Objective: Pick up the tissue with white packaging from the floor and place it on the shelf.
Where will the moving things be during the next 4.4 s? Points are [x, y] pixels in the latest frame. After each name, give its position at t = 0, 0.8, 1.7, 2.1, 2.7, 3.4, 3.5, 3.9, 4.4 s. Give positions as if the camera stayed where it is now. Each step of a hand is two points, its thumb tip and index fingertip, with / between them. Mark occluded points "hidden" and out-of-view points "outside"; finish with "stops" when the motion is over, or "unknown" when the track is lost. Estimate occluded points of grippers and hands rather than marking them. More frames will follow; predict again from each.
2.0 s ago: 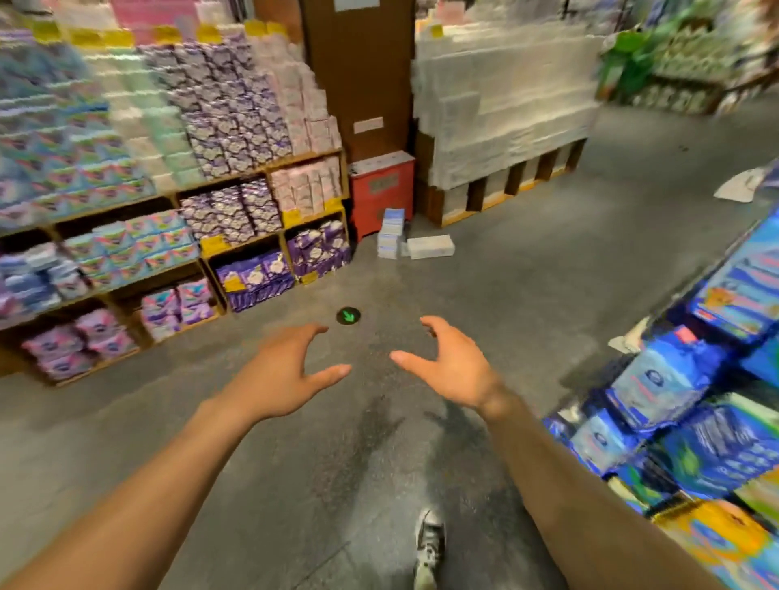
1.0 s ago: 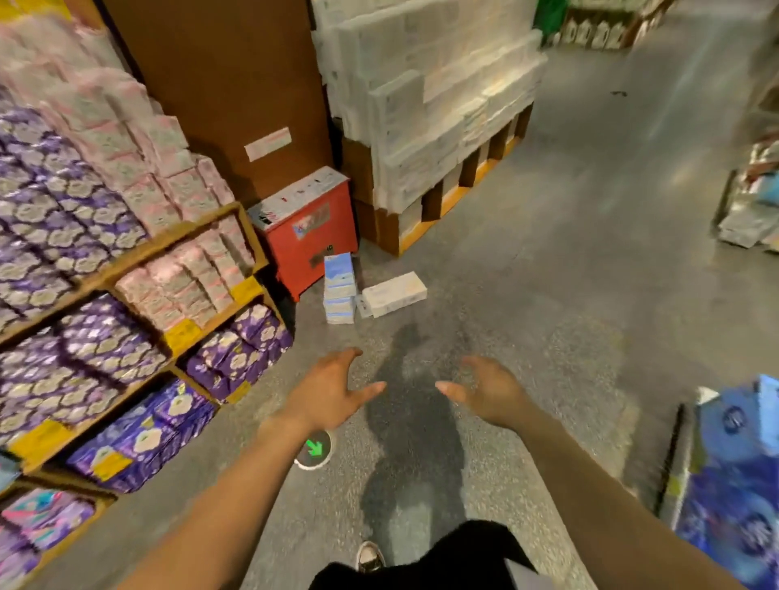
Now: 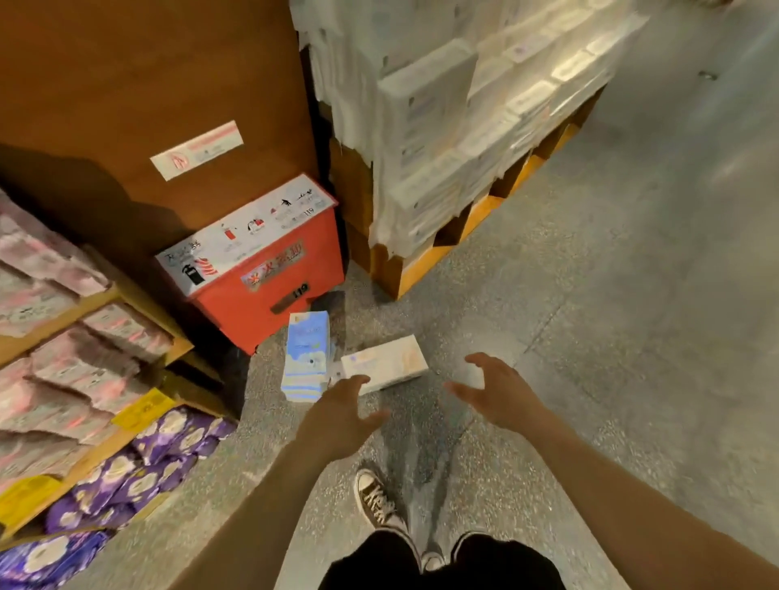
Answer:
white toilet paper pack: [385, 364] [386, 359] [389, 334] [373, 280] [248, 340] hidden hidden hidden hidden
left hand: [390, 407]/[367, 373] [369, 350]/[354, 342] [358, 327]/[347, 332] [318, 267]/[302, 273] [122, 462]/[87, 477] unknown
right hand: [444, 381]/[466, 355] [401, 340]/[412, 329] [403, 306]/[415, 308] [405, 238]/[415, 238] [298, 237]/[298, 212] unknown

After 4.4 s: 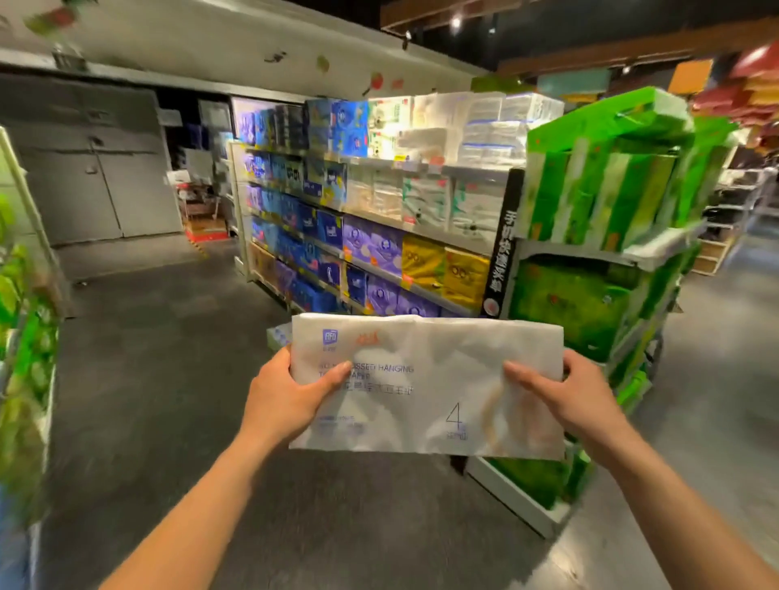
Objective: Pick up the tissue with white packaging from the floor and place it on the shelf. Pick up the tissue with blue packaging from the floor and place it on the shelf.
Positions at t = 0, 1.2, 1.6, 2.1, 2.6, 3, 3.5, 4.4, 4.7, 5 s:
white toilet paper pack: [427, 386] [402, 165] [433, 111] [452, 102] [457, 109] [462, 106] [462, 106] hidden hidden hidden
left hand: [349, 366]/[327, 357] [360, 147]/[354, 147] [382, 106]/[382, 106] [406, 101]/[407, 102] [409, 115]/[402, 104] [386, 137]/[390, 124] [382, 173]/[402, 165] [412, 358]/[461, 370] [425, 511]/[489, 572] outside
right hand: [504, 367]/[517, 353] [411, 144]/[416, 144] [422, 105]/[431, 106] [441, 98]/[450, 98] [436, 111]/[455, 110] [406, 133]/[425, 121] [387, 174]/[405, 172] [396, 373]/[402, 419] [379, 539]/outside outside

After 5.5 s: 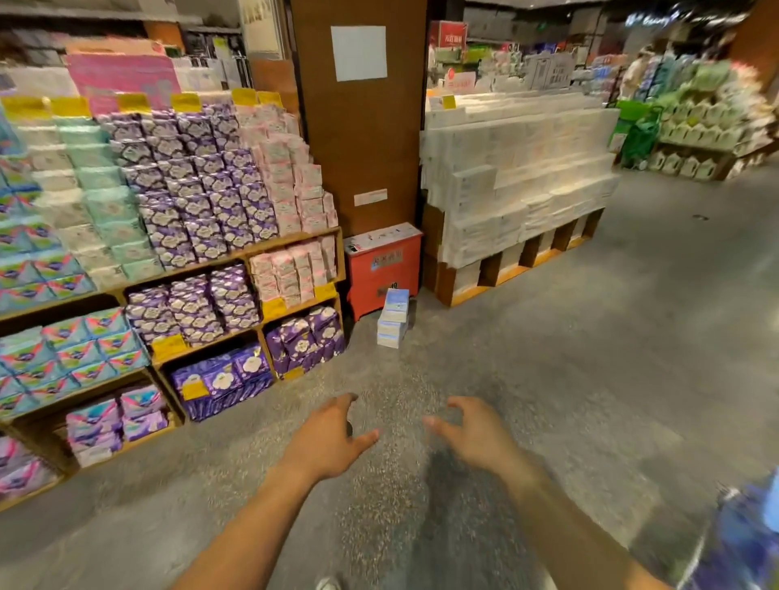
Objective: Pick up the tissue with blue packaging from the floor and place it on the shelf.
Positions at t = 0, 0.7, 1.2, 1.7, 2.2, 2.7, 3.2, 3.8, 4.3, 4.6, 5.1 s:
blue koala tissue pack: [396, 304] [396, 304] [396, 304] [396, 304] [396, 304] [396, 309] [398, 241] [383, 180] [303, 208] [222, 270] outside
left hand: [383, 429]/[356, 392] [394, 255]/[386, 245] [397, 228]/[388, 226] [393, 235]/[388, 235] [397, 284]/[389, 282] [397, 288]/[391, 290] [396, 219]/[387, 217] [382, 157]/[373, 152] [311, 177]/[290, 178] [243, 222]/[209, 225] outside
right hand: [424, 417]/[446, 399] [413, 253]/[429, 262] [412, 231]/[423, 239] [404, 233]/[414, 241] [403, 285]/[411, 290] [398, 289]/[399, 293] [400, 223]/[401, 224] [384, 162]/[383, 160] [312, 180]/[306, 181] [240, 229]/[239, 228] outside

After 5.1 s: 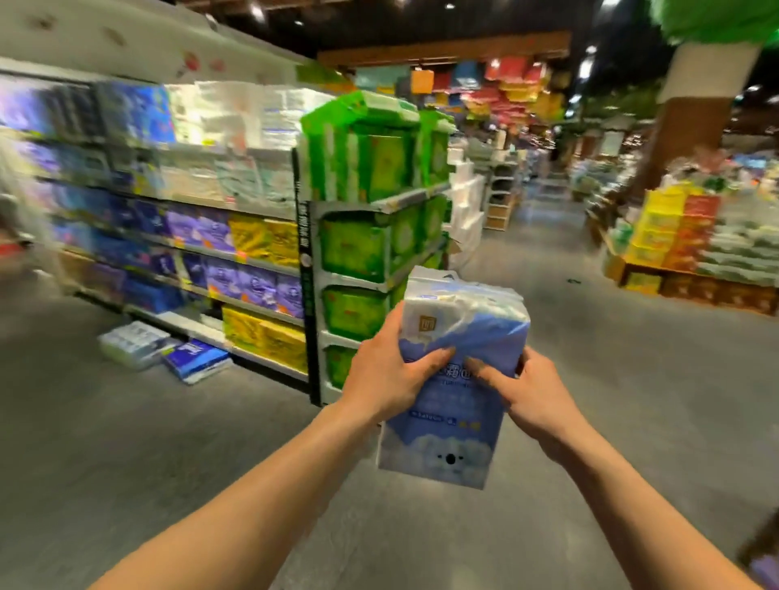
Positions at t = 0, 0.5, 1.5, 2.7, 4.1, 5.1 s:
blue koala tissue pack: [453, 380] [308, 250] [238, 153] [247, 120] [215, 119] hidden
left hand: [452, 350]/[427, 310] [303, 228]/[282, 214] [234, 141]/[224, 132] [252, 113]/[245, 101] [244, 161]/[259, 156] [232, 359]/[243, 368]
right hand: [467, 361]/[475, 345] [314, 238]/[315, 231] [240, 145]/[242, 142] [256, 111]/[261, 114] [253, 166]/[266, 165] [227, 359]/[227, 384]

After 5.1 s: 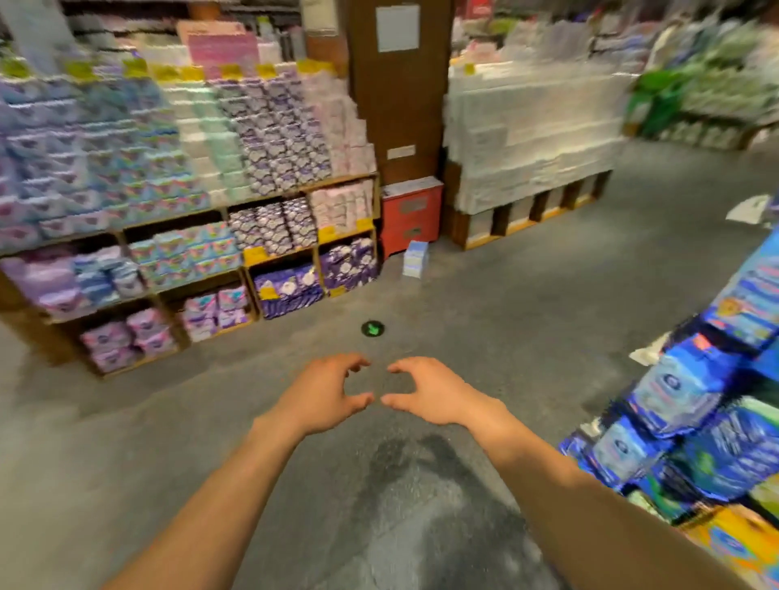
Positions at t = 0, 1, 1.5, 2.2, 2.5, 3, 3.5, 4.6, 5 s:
blue koala tissue pack: [416, 253] [416, 253] [416, 253] [416, 253] [416, 253] [416, 253] [417, 254] [420, 178] [419, 128]
left hand: [374, 397]/[368, 363] [401, 216]/[399, 210] [387, 173]/[387, 170] [413, 156]/[412, 156] [414, 158]/[413, 159] [413, 208]/[411, 207] [416, 245]/[411, 244] [419, 166]/[412, 165] [419, 119]/[410, 118]
right hand: [380, 398]/[390, 367] [422, 214]/[430, 218] [403, 173]/[411, 178] [424, 155]/[430, 159] [423, 157]/[429, 165] [422, 205]/[429, 212] [422, 241]/[424, 243] [421, 165]/[422, 168] [421, 119]/[421, 118]

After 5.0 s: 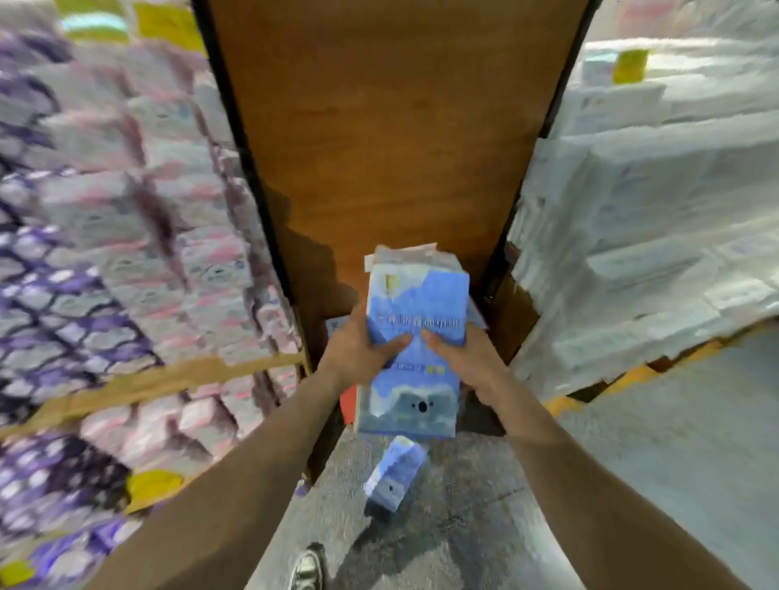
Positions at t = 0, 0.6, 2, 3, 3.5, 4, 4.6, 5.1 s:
blue koala tissue pack: [413, 344] outside hidden hidden hidden hidden hidden hidden
left hand: [411, 335]/[384, 298] outside unknown
right hand: [419, 334]/[421, 327] outside unknown

